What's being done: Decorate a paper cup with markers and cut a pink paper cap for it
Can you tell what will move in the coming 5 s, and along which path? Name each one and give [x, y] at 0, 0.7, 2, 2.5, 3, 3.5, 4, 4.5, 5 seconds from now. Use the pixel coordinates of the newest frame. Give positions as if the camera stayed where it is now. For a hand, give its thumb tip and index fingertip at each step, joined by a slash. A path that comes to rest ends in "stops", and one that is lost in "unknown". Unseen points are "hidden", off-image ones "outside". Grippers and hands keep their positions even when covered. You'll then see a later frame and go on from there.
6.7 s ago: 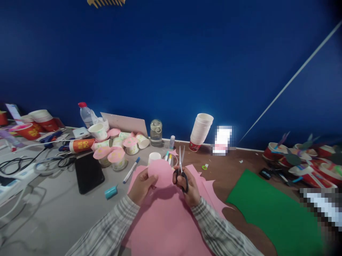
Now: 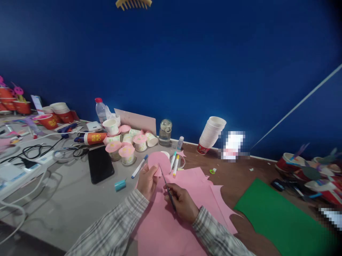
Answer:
pink paper circle: [159, 164] [159, 164] [170, 174] [177, 181] [172, 177] [172, 176] [180, 197] [178, 185] [177, 188]
black-handled scissors: [167, 188] [167, 188] [188, 170] [186, 167] [188, 171] stops
blue and white glue stick: [181, 143] [181, 143] [181, 143] [181, 143] [181, 143] [181, 143] [181, 143] [180, 142] [199, 147]
left hand: [159, 165]/[157, 167] [159, 165]/[156, 168] [166, 173]/[164, 174] [172, 183]/[170, 178] [174, 181]/[173, 177] [172, 180]/[167, 190] [172, 198]/[174, 198] [172, 187]/[173, 177] [170, 183]/[164, 189]
right hand: [164, 197]/[163, 189] [164, 198]/[163, 190] [187, 176]/[190, 169] [189, 174]/[185, 171] [178, 179]/[181, 185] [191, 167]/[187, 170] [186, 166]/[184, 166] [180, 141]/[181, 139] [198, 149]/[198, 145]

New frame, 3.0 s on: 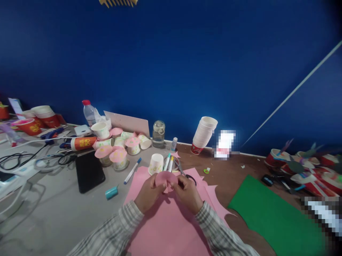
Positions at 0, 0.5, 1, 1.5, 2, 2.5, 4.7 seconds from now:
pink paper circle: [166, 180] [166, 179] [175, 200] [173, 187] [172, 191] [170, 195] hidden
blue and white glue stick: [174, 144] [174, 144] [174, 144] [174, 143] [191, 148] [186, 190] [179, 195]
left hand: [168, 184]/[168, 180] [167, 184]/[162, 194] [167, 201]/[169, 202] [167, 190]/[168, 180] [165, 186]/[158, 193] [162, 185]/[158, 190] unknown
right hand: [173, 182]/[176, 188] [185, 169]/[181, 171] [181, 168]/[179, 168] [174, 142]/[175, 139] [192, 150]/[192, 146] [187, 191]/[186, 184] [181, 198]/[177, 190]

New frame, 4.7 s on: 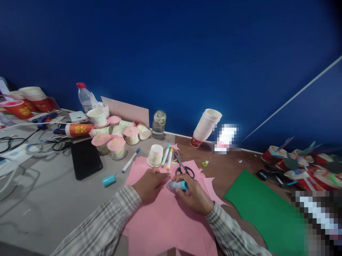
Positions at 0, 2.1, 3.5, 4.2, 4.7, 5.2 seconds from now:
blue and white glue stick: [178, 186] [197, 179] [182, 183] [178, 186] stops
right hand: [178, 189]/[175, 181] [197, 183]/[198, 175] [183, 186]/[181, 179] [179, 189]/[175, 182] [181, 186]/[178, 180] [181, 187]/[178, 180]

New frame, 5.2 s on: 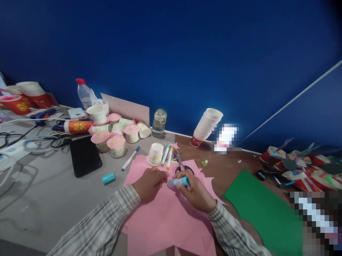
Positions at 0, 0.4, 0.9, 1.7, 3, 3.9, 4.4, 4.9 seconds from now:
blue and white glue stick: [178, 183] [186, 179] [185, 177] [201, 163] hidden [182, 136] stops
left hand: [161, 183]/[170, 177] [161, 184]/[171, 176] [160, 183]/[171, 176] [160, 183]/[170, 175] [163, 181]/[159, 177] stops
right hand: [181, 185]/[178, 178] [185, 184]/[183, 177] [185, 183]/[184, 177] [205, 164]/[204, 162] unknown

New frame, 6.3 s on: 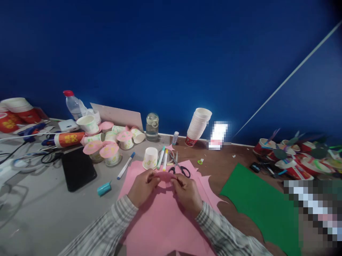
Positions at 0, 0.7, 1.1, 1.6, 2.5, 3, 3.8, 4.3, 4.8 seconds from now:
pink paper circle: [164, 176] [166, 179] [163, 175] [167, 176] [167, 177] [171, 185] [173, 193] [173, 195] [170, 192]
left hand: [159, 179]/[158, 179] [162, 182]/[159, 188] [163, 178]/[157, 187] [164, 179]/[162, 190] [166, 181]/[163, 187] [163, 185]/[164, 188] [163, 185]/[166, 185] stops
right hand: [172, 179]/[170, 182] [170, 178]/[169, 179] [166, 183]/[169, 183] [167, 182]/[170, 188] [168, 181]/[169, 185] [171, 183]/[169, 179] [170, 188]/[170, 181] [169, 187]/[167, 185] [172, 186]/[170, 181]

